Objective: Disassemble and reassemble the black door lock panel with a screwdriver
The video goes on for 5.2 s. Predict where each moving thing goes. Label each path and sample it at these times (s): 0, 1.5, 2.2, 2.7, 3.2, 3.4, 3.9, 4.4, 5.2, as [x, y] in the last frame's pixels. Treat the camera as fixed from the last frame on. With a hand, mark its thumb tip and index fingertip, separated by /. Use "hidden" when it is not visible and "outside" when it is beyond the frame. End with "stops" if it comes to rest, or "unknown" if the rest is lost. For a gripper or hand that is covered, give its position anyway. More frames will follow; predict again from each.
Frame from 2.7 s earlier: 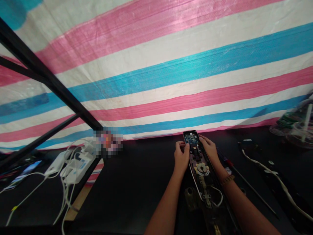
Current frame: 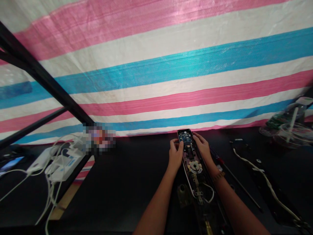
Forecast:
black door lock panel: [199, 179] [199, 180] [199, 181] [199, 183] [200, 184] [201, 185] [198, 180] [197, 181] [200, 183]
left hand: [182, 142]/[179, 141] [183, 142]/[180, 140] [182, 143]/[180, 140] [181, 141]/[180, 150] [183, 153]/[185, 156] [184, 156]/[187, 156] [184, 166]/[177, 157] [188, 172]/[184, 163] [189, 176]/[185, 165]
right hand: [194, 136]/[191, 134] [195, 135]/[192, 139] [197, 135]/[193, 140] [197, 135]/[193, 138] [190, 144]/[188, 148] [183, 152]/[181, 155] [187, 152]/[184, 154] [188, 155]/[184, 157] [188, 156]/[185, 159]

